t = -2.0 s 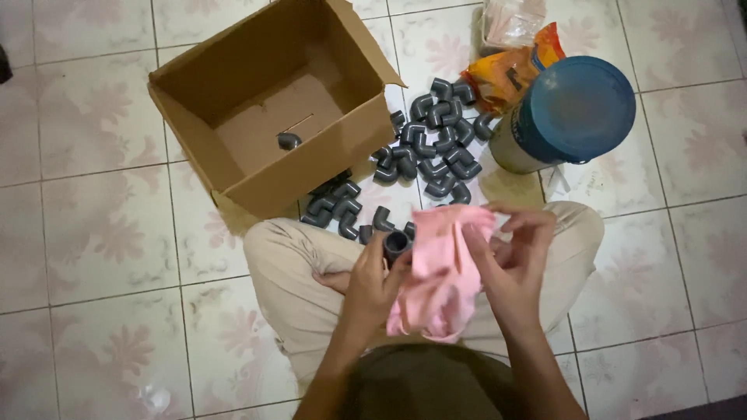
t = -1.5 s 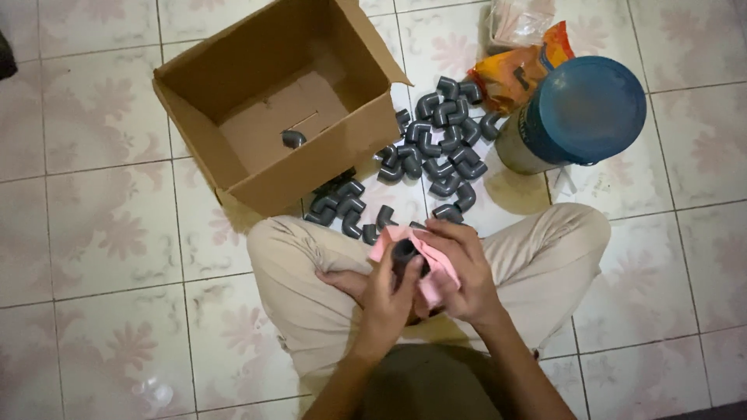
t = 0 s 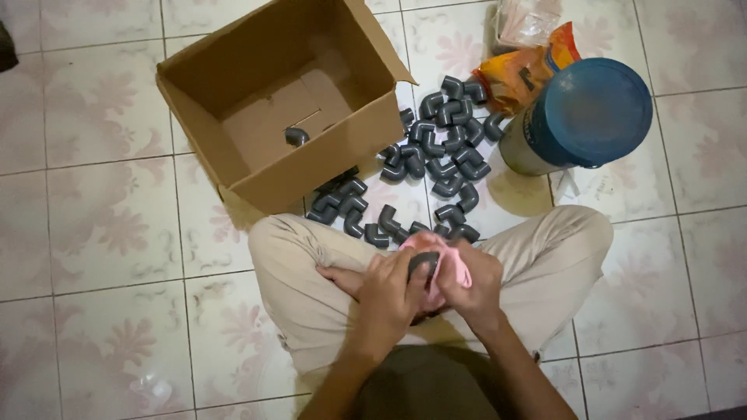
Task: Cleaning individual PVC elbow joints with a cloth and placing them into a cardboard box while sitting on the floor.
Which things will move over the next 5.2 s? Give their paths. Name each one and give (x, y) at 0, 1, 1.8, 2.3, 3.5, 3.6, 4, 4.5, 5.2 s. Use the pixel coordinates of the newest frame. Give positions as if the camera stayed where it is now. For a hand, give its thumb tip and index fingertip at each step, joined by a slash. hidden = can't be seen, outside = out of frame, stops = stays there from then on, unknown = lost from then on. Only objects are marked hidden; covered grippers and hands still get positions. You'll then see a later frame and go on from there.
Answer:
gray PVC elbow joint: (423, 264) (420, 277) (433, 286) (415, 260) (427, 287) (424, 283) (412, 262) (422, 279) (425, 275)
pink cloth: (444, 264) (459, 250) (457, 248) (432, 290) (459, 329) (458, 322) (485, 227) (452, 316) (453, 315)
left hand: (435, 265)/(424, 264) (423, 272)/(426, 292) (433, 288)/(445, 268) (404, 279)/(403, 247) (431, 306)/(416, 279) (431, 294)/(408, 285) (405, 242)/(399, 283) (425, 292)/(422, 264) (432, 301)/(427, 240)
right hand: (438, 255)/(447, 269) (435, 282)/(438, 275) (455, 269)/(452, 264) (449, 266)/(440, 238) (448, 293)/(434, 284) (459, 292)/(436, 276) (440, 256)/(413, 238) (437, 283)/(436, 277) (440, 284)/(437, 274)

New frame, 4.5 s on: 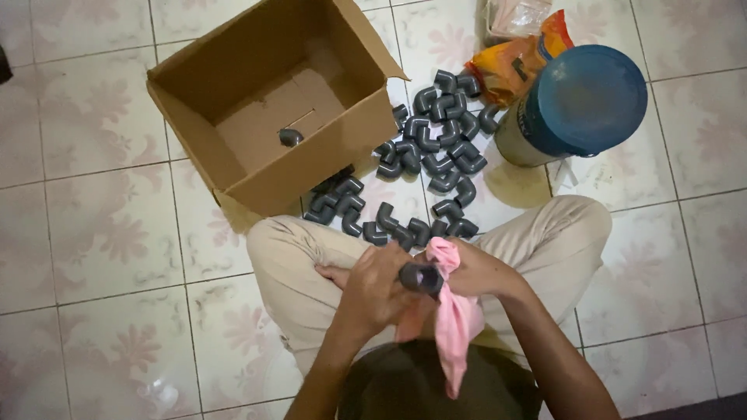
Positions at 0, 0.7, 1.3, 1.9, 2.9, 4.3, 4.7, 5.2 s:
gray PVC elbow joint: (420, 278) (423, 274) (405, 260) (413, 259) (376, 235) (399, 252) (393, 251) (428, 266)
pink cloth: (453, 313) (453, 312) (471, 228) (444, 251) (452, 275) (443, 237) (417, 252) (432, 271)
left hand: (423, 291)/(420, 262) (430, 299)/(425, 238) (409, 247)/(408, 253) (408, 278)/(420, 241) (371, 236)/(383, 237) (408, 260)/(408, 252) (399, 263)/(400, 240) (440, 282)/(429, 244)
right hand: (437, 280)/(436, 275) (440, 281)/(437, 272) (440, 259)/(419, 242) (441, 260)/(442, 255) (459, 260)/(452, 249) (468, 244)/(453, 244) (413, 275)/(415, 233) (443, 243)/(422, 241)

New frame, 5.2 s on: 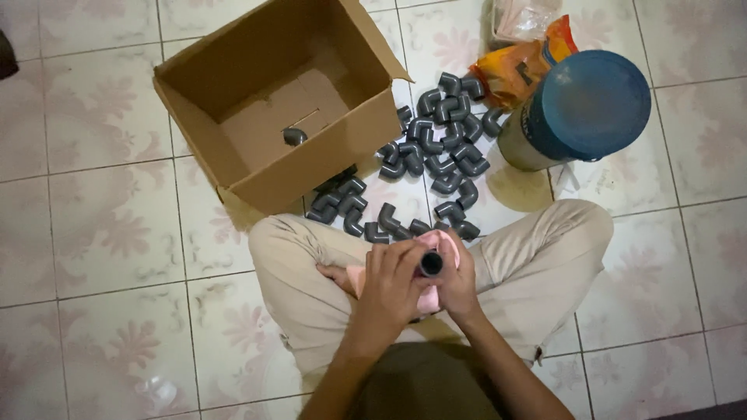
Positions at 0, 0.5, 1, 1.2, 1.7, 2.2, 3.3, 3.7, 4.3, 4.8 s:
gray PVC elbow joint: (428, 264) (420, 277) (413, 280) (416, 285) (410, 286) (415, 266) (392, 220) (389, 213) (397, 216) (403, 228)
pink cloth: (432, 271) (441, 280) (435, 305) (436, 310) (432, 316) (422, 302) (404, 252) (405, 252) (410, 255) (411, 263)
left hand: (440, 280)/(430, 242) (436, 292)/(426, 258) (431, 305)/(411, 261) (424, 307)/(419, 265) (403, 299)/(414, 268) (410, 282)/(413, 253) (397, 225)/(401, 207) (402, 218)/(393, 207) (403, 225)/(402, 207) (399, 239)/(407, 217)
right hand: (443, 243)/(422, 241) (443, 255)/(424, 256) (444, 268)/(425, 271) (443, 271)/(425, 279) (426, 266)/(420, 281) (430, 253)/(419, 264) (402, 207)/(405, 215) (407, 203)/(401, 209) (412, 225)/(414, 213) (417, 234)/(415, 223)

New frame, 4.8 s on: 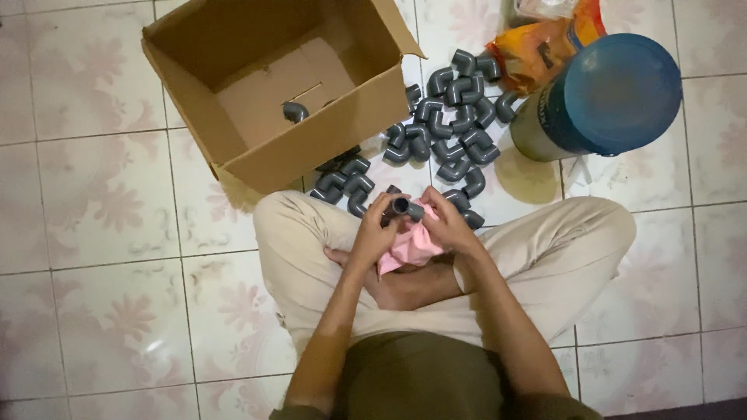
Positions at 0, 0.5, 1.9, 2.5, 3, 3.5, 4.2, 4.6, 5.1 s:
gray PVC elbow joint: (405, 209) (417, 222) (410, 230) (414, 231) (412, 244) (435, 263) (432, 269) (429, 251) (421, 251)
pink cloth: (411, 245) (432, 254) (444, 225) (429, 260) (426, 270) (405, 237) (448, 268) (445, 251) (437, 248)
left hand: (401, 221)/(411, 199) (424, 232)/(415, 189) (422, 243)/(408, 218) (418, 239)/(420, 220) (398, 239)/(433, 236) (425, 256)/(442, 241) (448, 288)/(429, 241) (419, 242)/(426, 255) (425, 252)/(431, 259)
right hand: (419, 215)/(418, 204) (438, 242)/(429, 227) (459, 217)/(441, 205) (452, 232)/(433, 208) (448, 246)/(429, 226) (475, 228)/(461, 243) (455, 225)/(445, 246) (452, 253)/(447, 249) (445, 246)/(443, 242)

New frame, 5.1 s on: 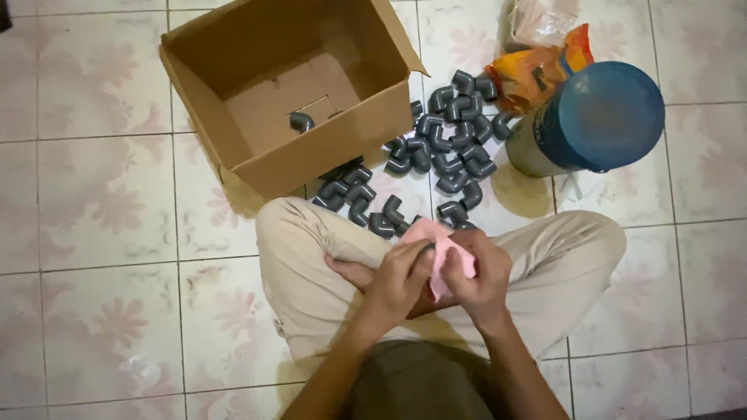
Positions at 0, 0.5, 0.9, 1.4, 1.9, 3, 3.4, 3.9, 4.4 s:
gray PVC elbow joint: (427, 253) (428, 247) (433, 257) (432, 259) (422, 274) (388, 234) (421, 244) (399, 240) (418, 233)
pink cloth: (441, 252) (449, 265) (455, 269) (448, 267) (438, 295) (451, 269) (432, 256) (431, 268) (428, 278)
left hand: (433, 253)/(436, 263) (415, 245)/(432, 250) (428, 249)/(428, 279) (423, 242)/(414, 284) (414, 314)/(429, 250) (391, 241)/(382, 211) (406, 244)/(404, 243) (382, 248)/(389, 236) (404, 248)/(403, 232)
right hand: (449, 249)/(447, 246) (462, 248)/(457, 233) (445, 267)/(462, 237) (452, 269)/(451, 245) (437, 268)/(436, 253) (459, 251)/(469, 243) (416, 265)/(426, 265) (434, 229)/(446, 236) (417, 248)/(432, 258)

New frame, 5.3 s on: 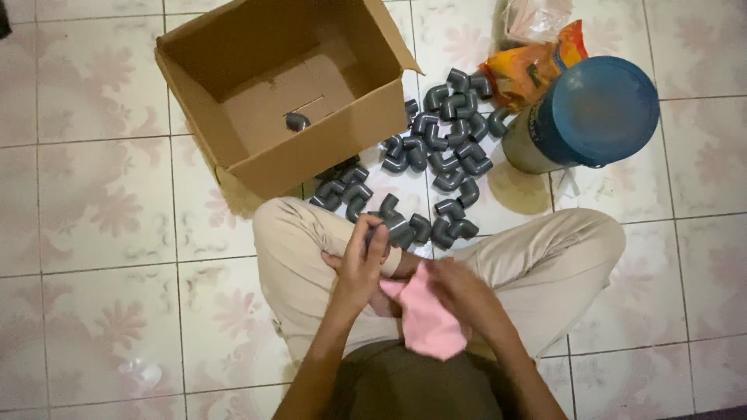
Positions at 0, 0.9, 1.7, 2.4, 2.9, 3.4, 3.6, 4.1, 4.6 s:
gray PVC elbow joint: (385, 237) (431, 225) (423, 239) (421, 249) (440, 231) (426, 240) stops
pink cloth: (427, 313) (419, 292) stops
left hand: (379, 229)/(388, 231) (412, 241)/(405, 204) (411, 255)/(418, 203) (411, 255)/(421, 224) (428, 255)/(419, 209) (423, 259)/(413, 203) (419, 256)/(416, 200) stops
right hand: (429, 287)/(430, 272) (422, 242)/(452, 221) (428, 263)/(436, 252) (434, 258)/(450, 238) (432, 243)/(469, 231) (415, 275)/(438, 233) (415, 277)/(439, 227) (416, 269)/(446, 227) (413, 267)/(443, 224)

